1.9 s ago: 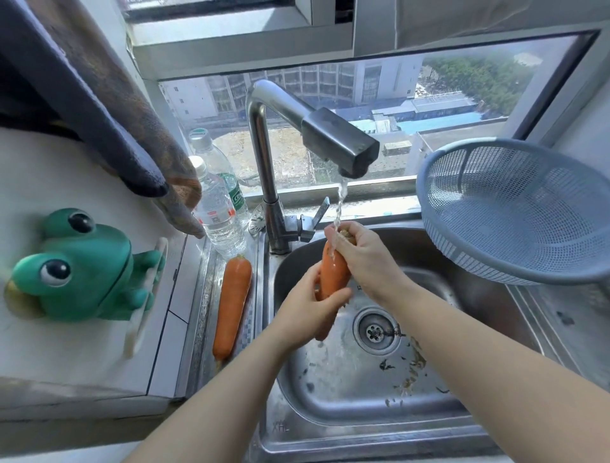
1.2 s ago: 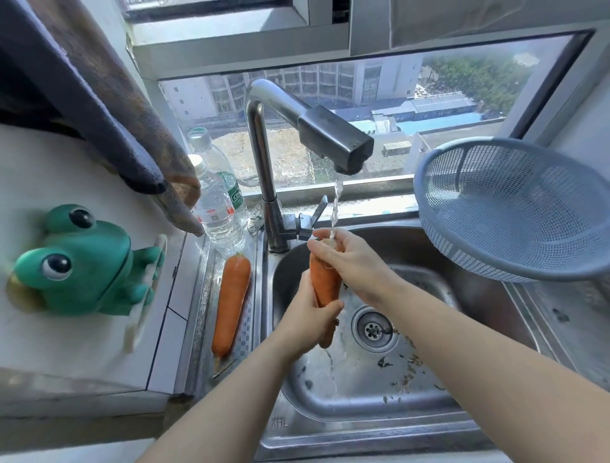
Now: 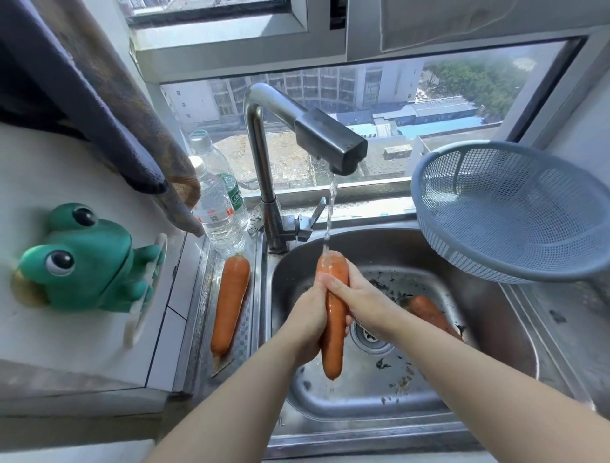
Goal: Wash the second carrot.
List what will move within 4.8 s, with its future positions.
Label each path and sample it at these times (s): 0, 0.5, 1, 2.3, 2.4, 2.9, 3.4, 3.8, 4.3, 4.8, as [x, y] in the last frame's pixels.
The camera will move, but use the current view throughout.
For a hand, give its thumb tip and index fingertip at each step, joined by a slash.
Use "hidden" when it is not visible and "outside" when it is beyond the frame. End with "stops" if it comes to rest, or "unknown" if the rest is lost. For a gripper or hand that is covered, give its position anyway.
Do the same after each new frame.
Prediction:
orange carrot: [334, 315] [321, 311] [318, 305] [322, 296] [323, 296] [331, 277] [333, 291] [324, 309] [327, 323] [320, 318]
left hand: [326, 270]/[351, 293] [312, 277]/[341, 294] [302, 270]/[340, 285] [302, 252]/[347, 277] [305, 249]/[350, 273] [324, 241]/[359, 261] [325, 247]/[359, 263] [321, 273]/[345, 294] [318, 283]/[346, 318] [310, 286]/[336, 318]
right hand: [318, 275]/[322, 256] [307, 267]/[316, 240] [310, 288]/[319, 243] [324, 281]/[322, 234] [320, 282]/[322, 235] [315, 285]/[341, 217] [317, 275]/[335, 227] [310, 279]/[331, 240] [318, 276]/[323, 256] [327, 262]/[316, 265]

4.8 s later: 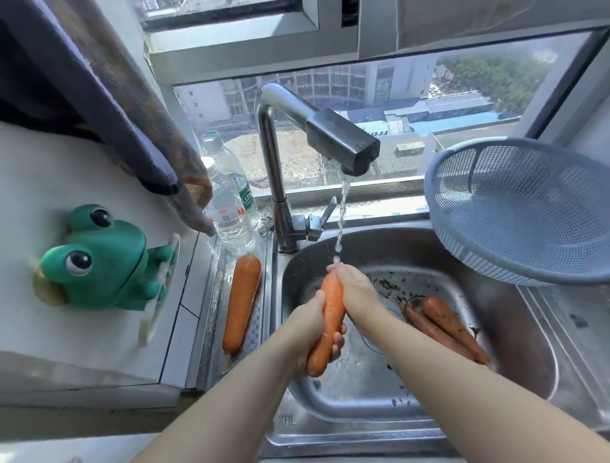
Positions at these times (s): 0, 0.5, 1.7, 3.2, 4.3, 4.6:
orange carrot: [331, 319] [325, 323] [328, 320] [334, 320] [328, 300] [328, 320]
left hand: [321, 287]/[347, 319] [319, 289]/[339, 321] [319, 285]/[345, 322] [331, 285]/[347, 318] [331, 310]/[305, 273] [346, 301]/[340, 314]
right hand: [337, 263]/[326, 265] [332, 266]/[319, 270] [332, 259]/[321, 271] [325, 277]/[332, 268] [323, 274]/[318, 282] [329, 257]/[325, 265]

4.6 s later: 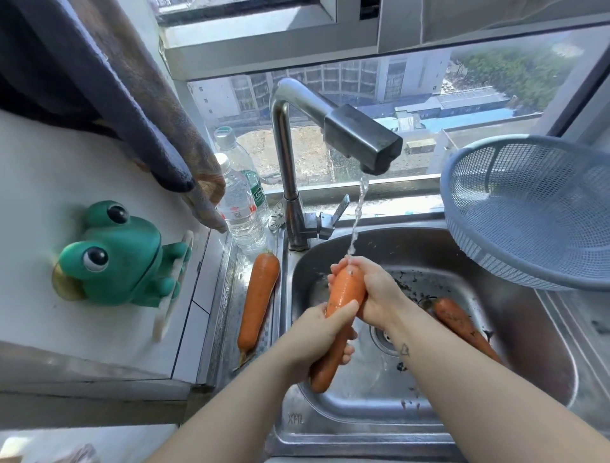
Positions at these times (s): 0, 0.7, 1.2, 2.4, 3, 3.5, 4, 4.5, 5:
orange carrot: [340, 320] [342, 326] [338, 326] [335, 308] [336, 310] [339, 306] [334, 310] [333, 316] [338, 311]
left hand: [359, 302]/[352, 314] [337, 279]/[356, 316] [337, 280]/[355, 318] [338, 264]/[346, 298] [337, 264]/[350, 298] [345, 262]/[348, 292] [341, 264]/[353, 300] [336, 269]/[357, 310] [338, 266]/[363, 300]
right hand: [341, 256]/[337, 265] [343, 265]/[334, 262] [344, 272]/[338, 261] [340, 253]/[331, 248] [347, 256]/[335, 248] [348, 252]/[341, 247] [349, 271]/[338, 250] [343, 273]/[333, 250] [348, 250]/[336, 245]

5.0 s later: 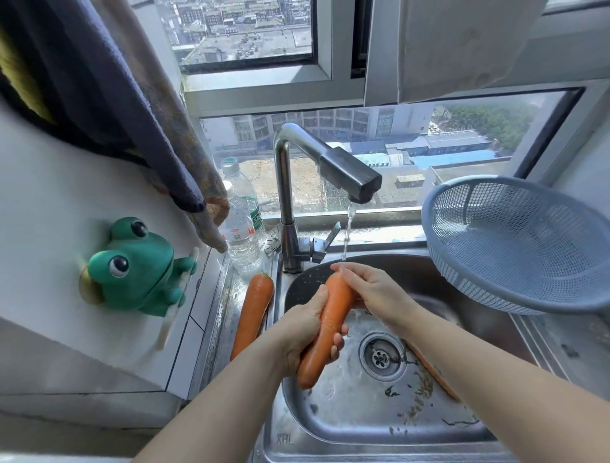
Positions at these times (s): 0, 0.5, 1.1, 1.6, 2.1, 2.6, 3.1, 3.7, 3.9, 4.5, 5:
orange carrot: [328, 327] [327, 328] [338, 318] [341, 311] [329, 338] [335, 335] [340, 336] [341, 320] [335, 312] stops
left hand: [329, 284]/[351, 317] [324, 285]/[349, 318] [355, 313]/[350, 310] [355, 318]/[341, 296] [317, 288]/[353, 334] [325, 291]/[348, 328] [331, 289]/[349, 324] [361, 318]/[349, 315] [356, 329]/[353, 315] [347, 344]/[350, 318] [350, 342]/[344, 326]
right hand: [338, 271]/[327, 266] [331, 278]/[322, 268] [327, 283]/[334, 273] [347, 272]/[332, 283] [325, 294]/[324, 280] [337, 277]/[327, 275] [344, 271]/[330, 277] [328, 279]/[329, 279] [322, 281]/[318, 280] [344, 292]/[320, 287] [336, 287]/[318, 286]

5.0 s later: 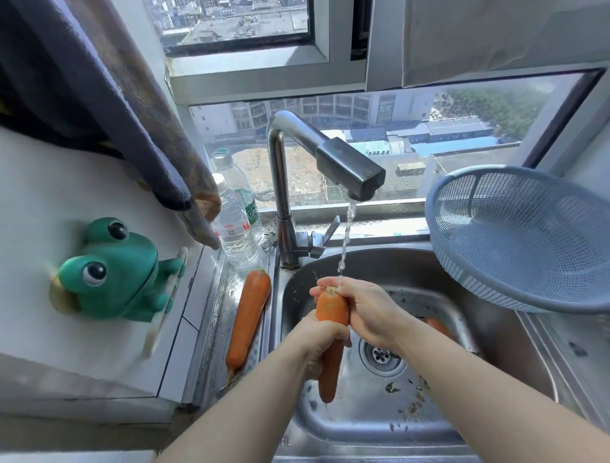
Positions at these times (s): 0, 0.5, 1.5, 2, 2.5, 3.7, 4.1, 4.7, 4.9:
orange carrot: [332, 317] [334, 311] [334, 309] [332, 308] [325, 304] [327, 304] [332, 306] [348, 318] [346, 308]
left hand: [350, 344]/[344, 326] [345, 336]/[339, 313] [343, 335]/[338, 309] [339, 335]/[335, 300] [334, 322]/[329, 288] [338, 336]/[335, 300] [342, 333]/[340, 294] [356, 296]/[344, 277] [349, 288]/[338, 275]
right hand: [335, 286]/[317, 285] [327, 286]/[317, 282] [325, 290]/[317, 277] [336, 284]/[317, 276] [335, 279]/[320, 275] [327, 277]/[307, 275] [327, 286]/[312, 278] [339, 276]/[321, 275] [336, 324]/[328, 310]

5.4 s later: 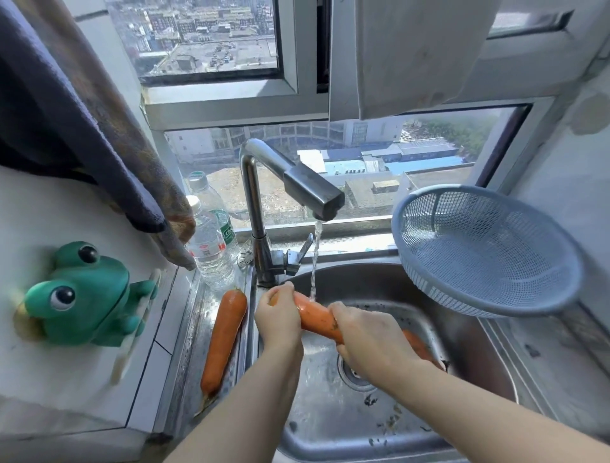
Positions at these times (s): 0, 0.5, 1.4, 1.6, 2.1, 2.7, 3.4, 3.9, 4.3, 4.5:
orange carrot: [319, 320] [331, 306] [328, 316] [324, 330] [315, 339] [309, 320] stops
left hand: [290, 283]/[290, 285] [326, 279]/[291, 255] [330, 298]/[336, 308] [327, 320]/[335, 313] [320, 322]/[328, 321] [319, 307]/[323, 297] [318, 314]/[327, 301] [318, 314]/[326, 298] [318, 316]/[318, 292] [313, 316]/[319, 297]
right hand: [337, 329]/[330, 312] [329, 339]/[338, 331] [331, 293]/[335, 255] [306, 310]/[324, 267] [308, 296]/[303, 293] [315, 295]/[304, 284] [312, 299]/[303, 291] [309, 301]/[304, 297] [305, 301]/[302, 292] [314, 313]/[301, 292]

